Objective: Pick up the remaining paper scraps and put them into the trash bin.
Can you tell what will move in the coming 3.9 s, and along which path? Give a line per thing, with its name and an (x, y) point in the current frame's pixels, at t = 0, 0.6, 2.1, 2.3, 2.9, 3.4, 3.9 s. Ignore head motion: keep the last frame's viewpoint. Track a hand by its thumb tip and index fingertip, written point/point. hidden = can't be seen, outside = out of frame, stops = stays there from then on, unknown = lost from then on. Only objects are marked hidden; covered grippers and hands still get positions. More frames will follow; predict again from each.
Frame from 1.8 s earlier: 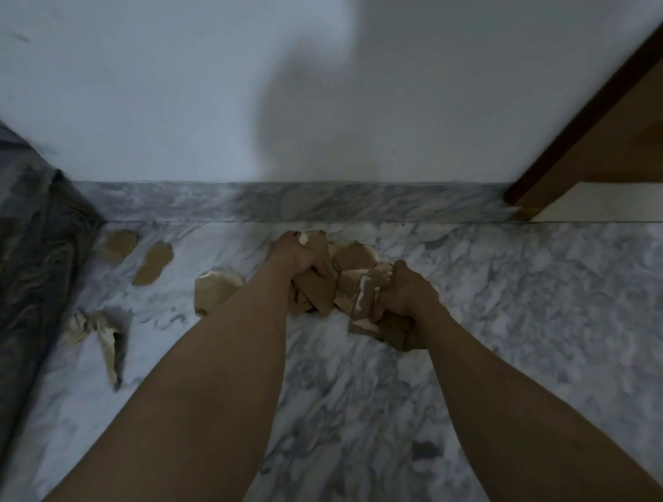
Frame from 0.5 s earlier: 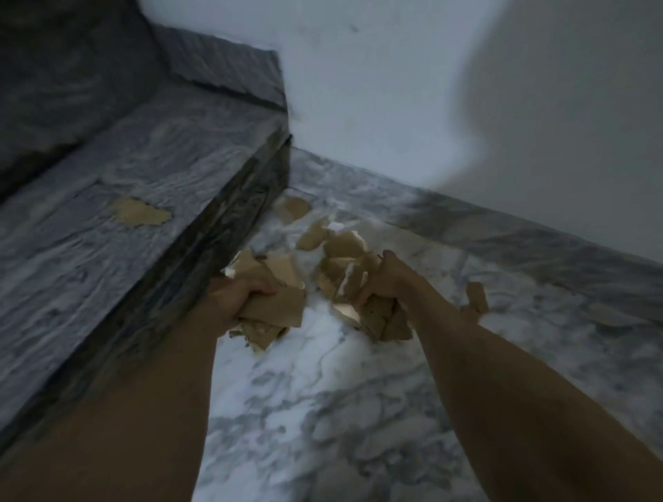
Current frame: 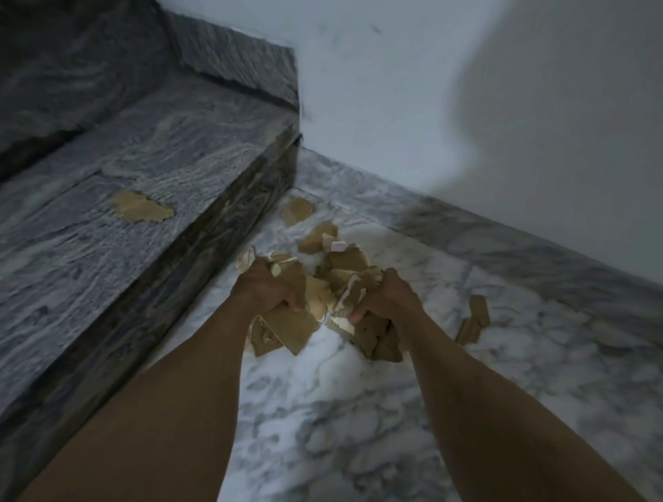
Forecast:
bunch of flat brown cardboard scraps: (284, 308) (399, 336) (356, 354) (360, 356) (261, 277) (277, 287) (286, 289)
bunch of crumpled brown and white scraps: (359, 302) (466, 333) (445, 342) (452, 344) (364, 230) (317, 243) (299, 226)
left hand: (306, 305)/(276, 268) (419, 330)/(414, 312) (373, 343)/(364, 341) (378, 343)/(370, 339) (273, 263)/(262, 261) (295, 266)/(271, 253) (302, 264)/(266, 249)
right hand: (346, 316)/(382, 279) (449, 339)/(491, 299) (459, 364)/(453, 309) (459, 364)/(457, 331) (364, 251)/(365, 229) (321, 260)/(304, 227) (320, 239)/(304, 209)

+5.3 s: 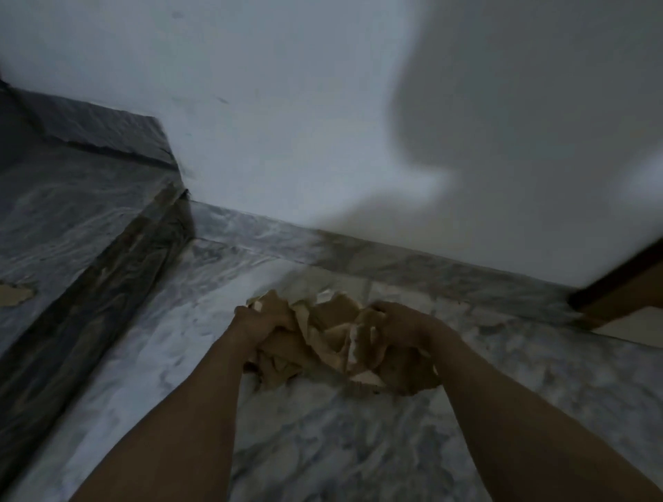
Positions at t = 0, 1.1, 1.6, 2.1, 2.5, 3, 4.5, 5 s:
bunch of flat brown cardboard scraps: (278, 344) (258, 345) (205, 337) outside outside (77, 463) (164, 425) (263, 430)
bunch of crumpled brown and white scraps: (363, 345) (339, 320) (265, 265) outside outside (182, 263) (349, 371) (342, 376)
flat jagged tan cardboard scrap: (13, 295) (13, 295) (13, 295) outside outside (129, 227) hidden hidden
left hand: (299, 315)/(247, 308) (274, 331)/(238, 309) (206, 313)/(209, 312) outside/(42, 410) outside (63, 432)/(91, 433) (175, 409)/(164, 401) (268, 431)/(244, 367)
right hand: (371, 354)/(364, 316) (332, 333)/(331, 313) (256, 286)/(257, 269) outside/(26, 255) outside (160, 279)/(183, 266) (341, 385)/(343, 372) (334, 386)/(337, 377)

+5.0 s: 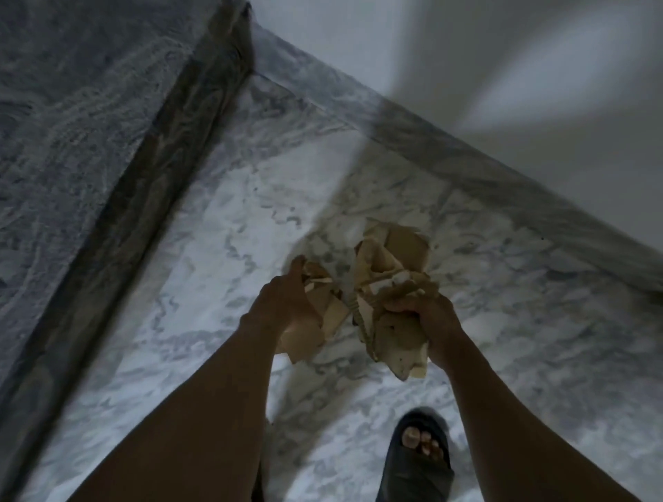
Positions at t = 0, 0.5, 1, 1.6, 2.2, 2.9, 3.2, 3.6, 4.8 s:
bunch of flat brown cardboard scraps: (314, 314) (310, 310) (305, 313) (301, 375) hidden hidden hidden hidden outside
bunch of crumpled brown and white scraps: (394, 298) (389, 299) (396, 304) (481, 375) hidden hidden hidden hidden outside
left hand: (318, 318)/(301, 252) (313, 314)/(303, 255) (315, 318)/(307, 284) (341, 397)/(299, 343) unknown
right hand: (385, 308)/(388, 293) (383, 311)/(386, 297) (389, 319)/(393, 302) (503, 400)/(503, 369) unknown

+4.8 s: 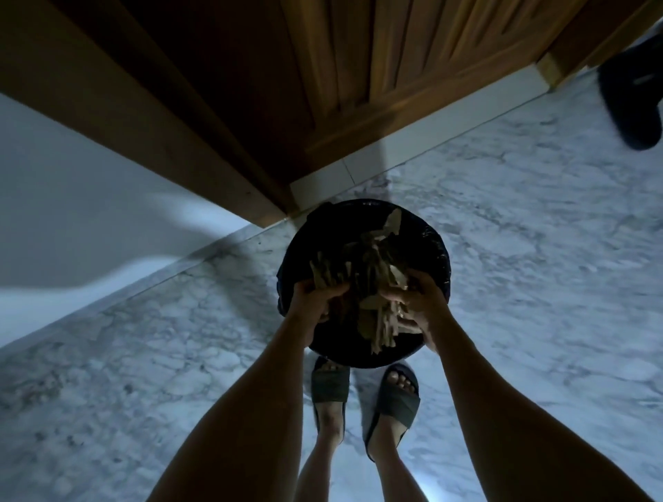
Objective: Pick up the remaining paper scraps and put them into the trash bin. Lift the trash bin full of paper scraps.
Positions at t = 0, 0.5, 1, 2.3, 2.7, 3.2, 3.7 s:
left hand: (350, 286)/(339, 282) (309, 276)/(317, 285) (312, 280)/(289, 264) unknown
right hand: (379, 294)/(395, 272) (430, 286)/(448, 269) (444, 303)/(442, 289) unknown

